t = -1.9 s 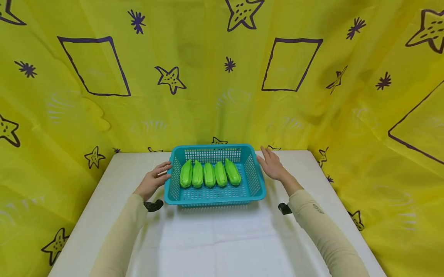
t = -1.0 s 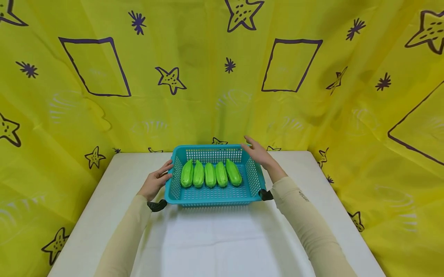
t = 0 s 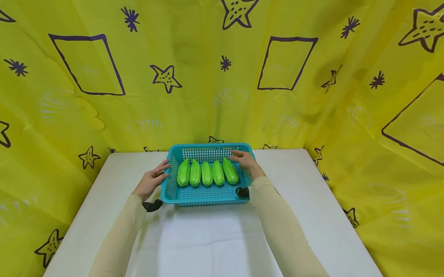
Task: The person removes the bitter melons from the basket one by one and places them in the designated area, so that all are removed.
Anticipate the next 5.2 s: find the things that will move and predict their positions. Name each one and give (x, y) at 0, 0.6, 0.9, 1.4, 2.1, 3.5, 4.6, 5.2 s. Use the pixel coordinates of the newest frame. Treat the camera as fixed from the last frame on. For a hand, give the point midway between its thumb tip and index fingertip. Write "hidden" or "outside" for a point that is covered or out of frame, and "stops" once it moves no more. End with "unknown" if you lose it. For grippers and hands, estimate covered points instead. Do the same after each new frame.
green bitter melon: (230, 172) (230, 172) (230, 172) (230, 172) (231, 172) (242, 153) (267, 155) (271, 159)
right hand: (234, 155) (229, 165) (228, 166) (229, 168) (229, 167) (242, 147) (270, 147) (271, 154)

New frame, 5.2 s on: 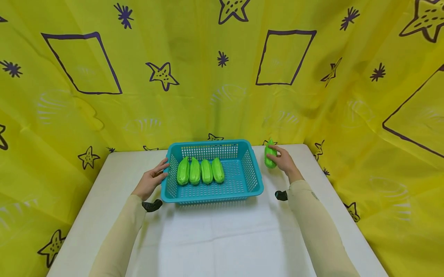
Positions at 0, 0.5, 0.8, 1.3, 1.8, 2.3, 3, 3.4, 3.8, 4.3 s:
green bitter melon: (271, 155) (269, 163) stops
right hand: (271, 150) (271, 158) (270, 159) (269, 159) (269, 158) (269, 157) (274, 144) (268, 136) (260, 135) (248, 136)

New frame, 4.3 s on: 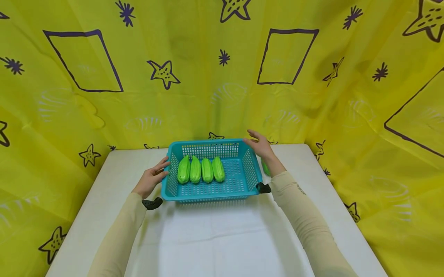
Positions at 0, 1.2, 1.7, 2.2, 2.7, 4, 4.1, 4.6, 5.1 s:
green bitter melon: (219, 169) (219, 169) (219, 169) (218, 169) (219, 169) (228, 170) (228, 169) (228, 166) (230, 158)
right hand: (249, 135) (229, 148) (223, 158) (219, 163) (218, 166) (224, 166) (225, 165) (226, 161) (227, 152)

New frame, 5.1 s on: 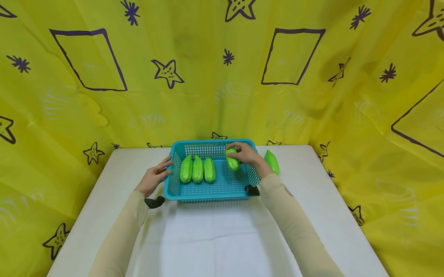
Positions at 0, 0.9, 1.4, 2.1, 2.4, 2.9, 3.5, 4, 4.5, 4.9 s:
green bitter melon: (232, 158) (251, 151) (275, 148) (285, 156) (284, 163) stops
right hand: (230, 152) (252, 143) (279, 140) (288, 149) (285, 155) (286, 158) (284, 158) (283, 158) (288, 149) (288, 137)

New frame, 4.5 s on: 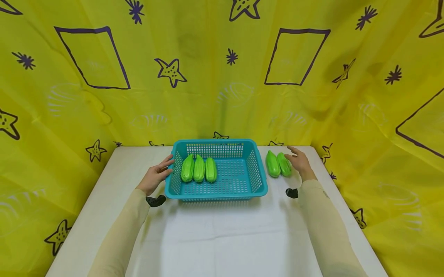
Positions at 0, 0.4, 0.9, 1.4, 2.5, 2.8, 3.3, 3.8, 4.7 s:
right hand: (290, 150) (290, 138) (269, 133) (250, 136) (229, 148) (225, 150) (218, 153) (214, 157) (211, 165)

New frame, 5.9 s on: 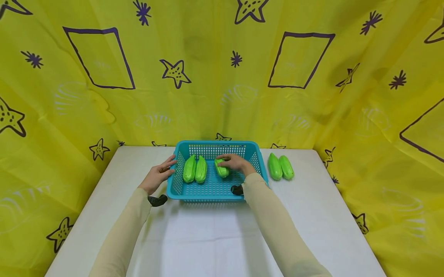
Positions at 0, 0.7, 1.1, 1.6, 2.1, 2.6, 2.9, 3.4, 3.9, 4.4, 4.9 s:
green bitter melon: (221, 167) (227, 160) (236, 154) (262, 146) (294, 149) (300, 161) (299, 164) (299, 170) stops
right hand: (220, 162) (224, 156) (234, 148) (264, 136) (296, 142) (302, 155) (301, 158) (301, 163) (299, 161) (300, 160) (306, 154)

